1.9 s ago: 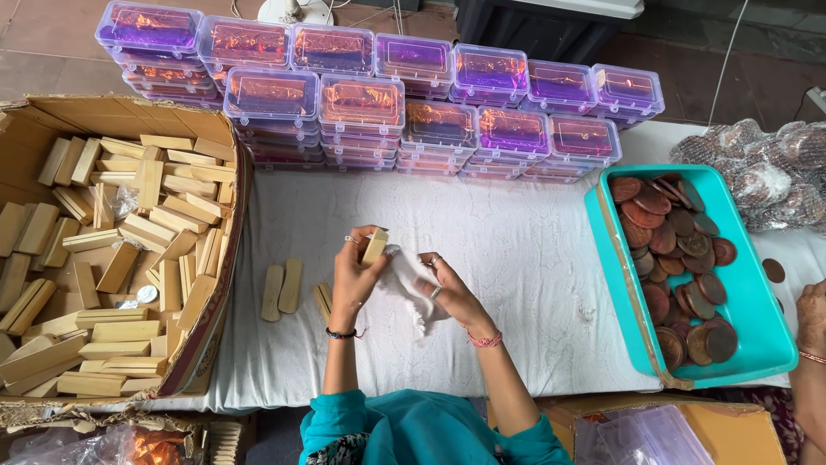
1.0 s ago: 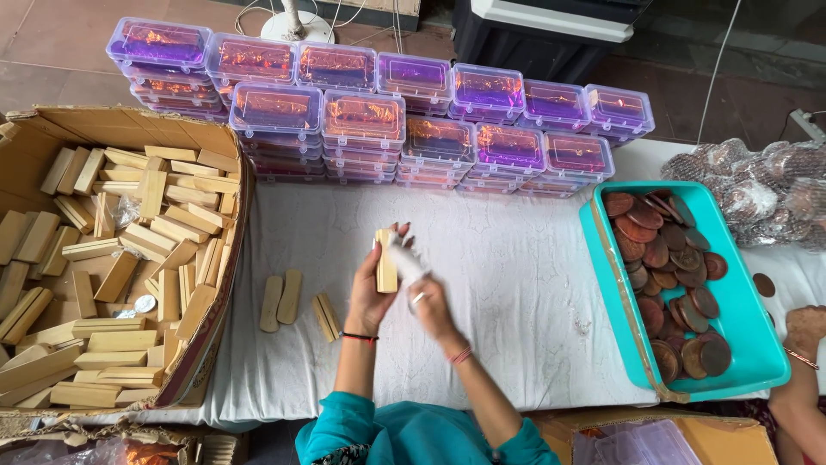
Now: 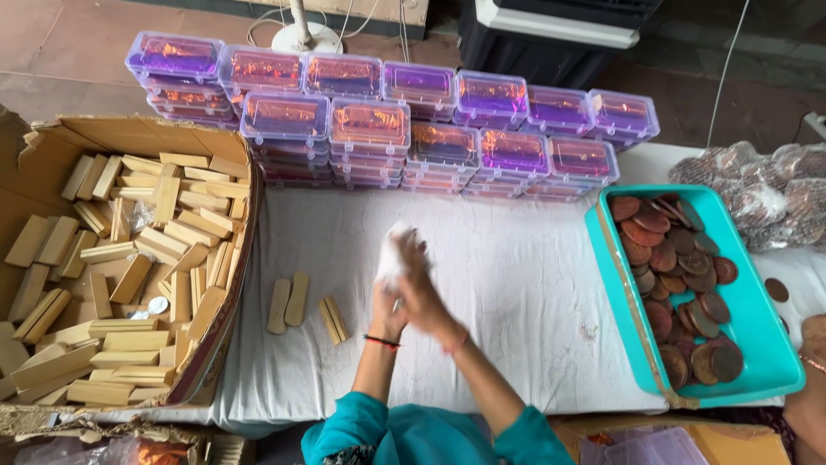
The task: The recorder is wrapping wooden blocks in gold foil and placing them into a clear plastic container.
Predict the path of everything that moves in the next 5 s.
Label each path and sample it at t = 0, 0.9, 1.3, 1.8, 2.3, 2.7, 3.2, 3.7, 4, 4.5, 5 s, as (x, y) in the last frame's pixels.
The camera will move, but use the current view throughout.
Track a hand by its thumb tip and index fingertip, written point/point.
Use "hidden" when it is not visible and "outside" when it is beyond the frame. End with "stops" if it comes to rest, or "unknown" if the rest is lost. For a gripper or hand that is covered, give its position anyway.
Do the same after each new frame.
white cloth: (392, 257) (383, 273) (374, 285) (389, 266) (403, 252) (380, 281) (389, 267) (394, 269) (395, 286) (416, 246) (388, 306)
left hand: (386, 266)/(399, 239) (376, 264)/(386, 244) (359, 261)/(378, 241) (372, 261)/(389, 242) (385, 262)/(390, 238) (369, 269)/(381, 249) (376, 266)/(389, 246) (390, 264)/(402, 248) (379, 261)/(400, 246) (403, 266)/(421, 265) (368, 264)/(369, 245)
right hand: (385, 287)/(388, 253) (374, 297)/(383, 253) (374, 312)/(377, 271) (378, 289)/(393, 246) (386, 275)/(401, 238) (372, 304)/(376, 270) (379, 290)/(389, 255) (382, 288)/(392, 251) (387, 308)/(394, 272) (409, 249)/(405, 244) (385, 320)/(376, 296)

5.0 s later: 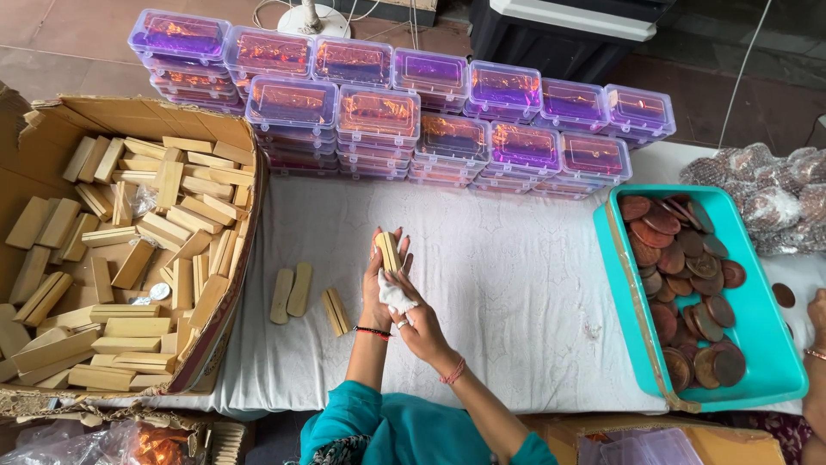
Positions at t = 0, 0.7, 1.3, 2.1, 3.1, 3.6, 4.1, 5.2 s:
white cloth: (395, 293) (410, 276) (404, 246) (426, 253) (420, 241) (391, 272) (417, 283) (393, 283)
rectangular wooden block: (388, 254) (393, 254) (389, 250) (417, 278) (411, 252) (388, 253) (405, 258) (445, 223)
rectangular wooden block: (336, 311) (336, 311) (336, 311) (336, 311) (336, 311) (336, 311) (336, 311) (400, 256)
left hand: (375, 250)/(376, 230) (385, 245)/(397, 233) (376, 245)/(408, 231) (419, 271)/(430, 275) (407, 258)/(409, 236) (391, 258)/(386, 231) (390, 257)/(375, 233) (387, 262)/(395, 245)
right hand: (392, 308)/(383, 283) (404, 287)/(405, 261) (399, 266)/(401, 239) (435, 242)/(425, 245) (407, 266)/(412, 248) (389, 303)/(396, 260) (415, 284)/(412, 260) (390, 305)/(395, 275)

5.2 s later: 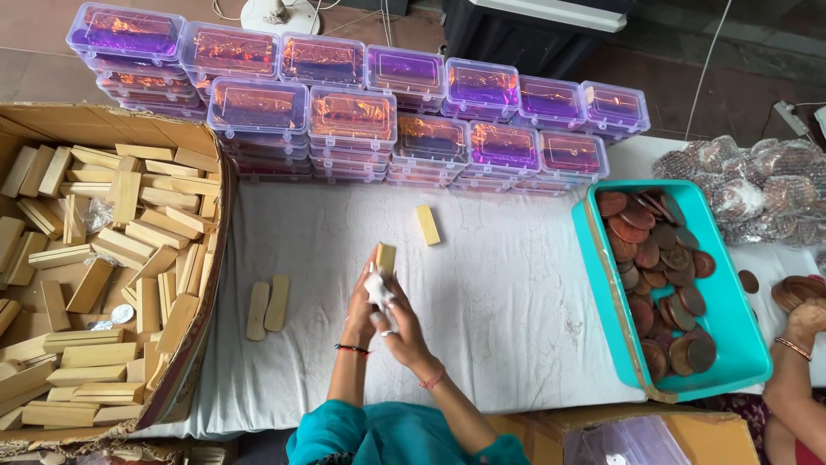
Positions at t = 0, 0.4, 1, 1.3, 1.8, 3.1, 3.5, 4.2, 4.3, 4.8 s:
white cloth: (378, 291) (362, 293) (403, 246) (390, 255) (408, 236) (413, 234) (396, 249) (379, 281) (384, 260) (409, 245)
rectangular wooden block: (385, 264) (365, 257) (387, 254) (379, 250) (400, 261) (403, 252) (395, 253) (381, 257) (385, 262) (405, 289)
left hand: (370, 267)/(378, 249) (363, 264)/(359, 235) (389, 266)/(382, 242) (377, 264)/(391, 251) (392, 259)/(395, 239) (394, 262)/(405, 244) (387, 267)/(381, 240) (377, 261)/(389, 246) (393, 268)/(401, 252) (402, 263)/(412, 269)
right hand: (375, 314)/(379, 282) (370, 323)/(367, 283) (390, 269)/(385, 246) (380, 283)/(393, 245) (410, 265)/(402, 243) (405, 257)/(413, 225) (394, 271)/(397, 240) (384, 300)/(384, 266) (386, 286)/(392, 253) (419, 235)/(409, 246)

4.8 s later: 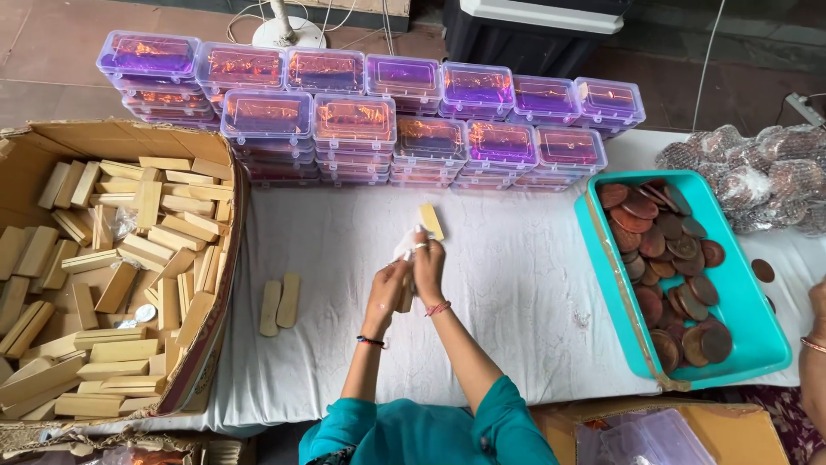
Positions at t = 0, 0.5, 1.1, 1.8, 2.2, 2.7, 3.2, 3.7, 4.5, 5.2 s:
white cloth: (409, 245) (379, 279) (395, 292) (374, 287) (378, 294) (372, 287) (379, 295) (372, 280) (401, 248) (395, 306)
rectangular wooden block: (405, 287) (374, 263) (382, 263) (365, 261) (360, 266) (366, 259) (368, 264) (369, 259) (391, 255) (366, 268)
left hand: (403, 263)/(413, 269) (368, 259)/(380, 250) (369, 256)/(373, 242) (354, 257)/(361, 242) (348, 262)/(348, 245) (359, 263)/(352, 246) (360, 260)/(374, 247) (362, 262)/(380, 248) (382, 257)/(383, 237) (347, 261)/(365, 244)
right hand: (418, 235)/(409, 247) (388, 290)/(383, 277) (402, 298)/(395, 289) (376, 308)/(376, 273) (381, 308)/(375, 278) (377, 311)/(370, 279) (382, 304)/(375, 287) (379, 308)/(370, 280) (391, 269)/(395, 241) (397, 319)/(391, 305)

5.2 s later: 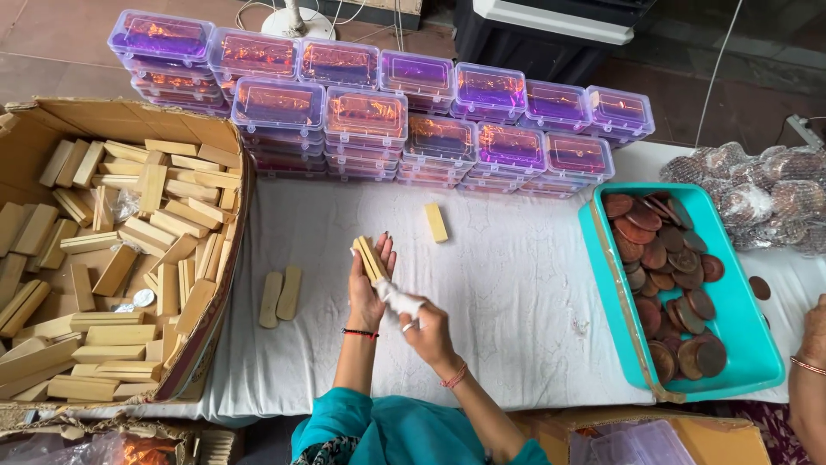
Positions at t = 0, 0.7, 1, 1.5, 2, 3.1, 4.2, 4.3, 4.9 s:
white cloth: (399, 300) (433, 246) (410, 270) (421, 296) (446, 256) (438, 259) (373, 284) (378, 250) (406, 231)
rectangular wooden block: (370, 261) (418, 280) (402, 282) (386, 291) (424, 234) (430, 217) stops
rounded flat wooden block: (289, 293) (289, 293) (289, 293) (289, 293) (289, 293) (323, 252) (367, 252) (370, 252) (391, 250)
left hand: (352, 252)/(371, 237) (406, 256)/(421, 270) (387, 261)/(402, 254) (370, 274)/(378, 272) (325, 274)/(306, 260) (332, 260)/(314, 247) (360, 255)/(359, 234) (372, 256)/(380, 235) (383, 245)/(399, 231)
right hand: (400, 313)/(395, 299) (424, 239)/(426, 252) (408, 281)/(403, 274) (427, 303)/(419, 295) (429, 256)/(432, 255) (455, 250)/(451, 247) (373, 319)/(370, 285) (374, 292)/(373, 256) (390, 261)/(400, 227)

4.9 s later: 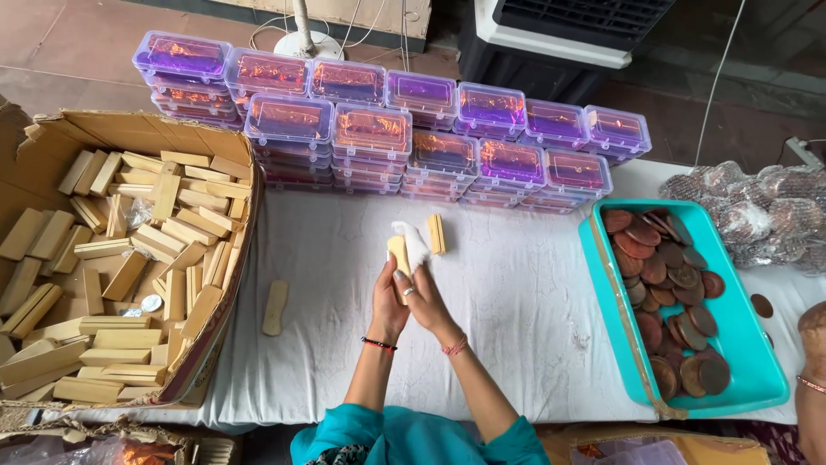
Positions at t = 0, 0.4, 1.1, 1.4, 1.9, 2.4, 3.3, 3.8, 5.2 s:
white cloth: (413, 244) (404, 246) (394, 283) (418, 235) (412, 239) (406, 251) (426, 256) (430, 259) (408, 254)
rounded flat wooden block: (399, 262) (395, 259) (388, 254) (410, 248) (402, 246) (393, 244) (415, 277) (414, 270) (389, 254)
left hand: (390, 258)/(406, 244) (383, 259)/(399, 244) (385, 265)/(394, 244) (409, 263)/(406, 238) (402, 263)/(400, 240) (396, 258)/(393, 236) (409, 263)/(401, 242) (408, 267)/(395, 241) (390, 260)/(404, 253)
right hand: (398, 273)/(408, 241) (386, 282)/(386, 264) (402, 302)/(396, 289) (414, 258)/(420, 228) (407, 261)/(415, 228) (407, 269)/(408, 241) (421, 259)/(419, 251) (426, 277)/(424, 264) (398, 277)/(399, 263)

